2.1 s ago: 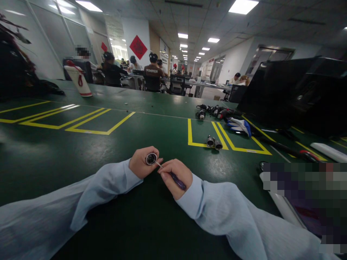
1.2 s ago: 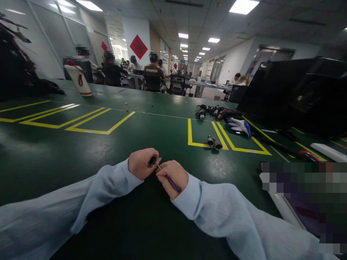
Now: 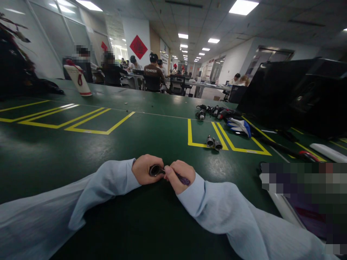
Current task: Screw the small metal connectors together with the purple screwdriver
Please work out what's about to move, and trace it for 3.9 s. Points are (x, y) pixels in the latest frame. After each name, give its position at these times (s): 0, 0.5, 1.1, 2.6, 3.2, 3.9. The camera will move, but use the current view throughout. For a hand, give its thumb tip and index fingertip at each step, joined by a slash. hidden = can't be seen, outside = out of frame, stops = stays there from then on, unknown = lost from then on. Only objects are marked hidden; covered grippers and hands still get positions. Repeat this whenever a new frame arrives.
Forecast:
purple screwdriver: (181, 178) (185, 168) (179, 169) hidden hidden (164, 177)
right hand: (166, 169)/(167, 181) (173, 155)/(171, 174) (173, 154)/(170, 171) unknown

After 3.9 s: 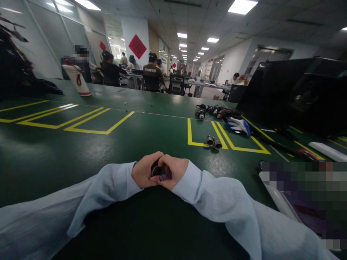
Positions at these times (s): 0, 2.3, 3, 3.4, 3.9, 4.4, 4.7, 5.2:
purple screwdriver: (166, 176) hidden (169, 174) (176, 163) (184, 151) (189, 165) (193, 169) (190, 172)
round metal connector: (156, 170) hidden (155, 177) (157, 174) (157, 171) (160, 175) (157, 169) (157, 162)
left hand: (163, 178)/(163, 168) (168, 183)/(177, 165) (158, 193)/(169, 168) (164, 185)/(163, 168) (162, 179)/(161, 168) (161, 181)/(165, 171) (158, 174)/(163, 166) (156, 159)/(162, 158)
right hand: (155, 179)/(159, 167) (185, 147)/(183, 145) (160, 172)/(155, 165) (167, 160)/(165, 157) (176, 145)/(173, 151) (180, 160)/(180, 162) (184, 157)/(185, 169) (180, 161)/(180, 173)

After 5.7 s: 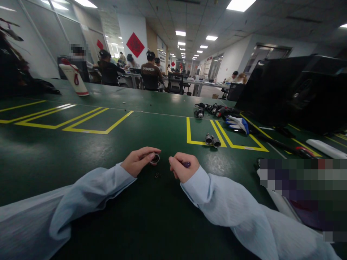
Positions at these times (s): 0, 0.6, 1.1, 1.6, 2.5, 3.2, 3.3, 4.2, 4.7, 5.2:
purple screwdriver: (185, 165) (172, 178) (169, 183) (183, 178) (182, 172) (169, 177) (170, 178) (167, 180) (167, 180) (184, 172)
right hand: (170, 158)/(173, 171) (162, 176)/(162, 179) (158, 180)/(159, 182) (169, 169)/(170, 181) (168, 163)/(172, 178) (159, 175)/(160, 178) (159, 175)/(160, 178) (157, 178)/(159, 179) (157, 176)/(158, 179) (172, 160)/(174, 177)

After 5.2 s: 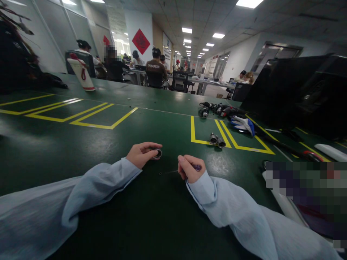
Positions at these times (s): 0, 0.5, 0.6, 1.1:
purple screwdriver: (191, 168) (188, 165) (187, 165) (184, 168)
right hand: (179, 156)/(181, 173) (172, 159)/(179, 176) (172, 159)/(179, 176) (173, 162)/(172, 169)

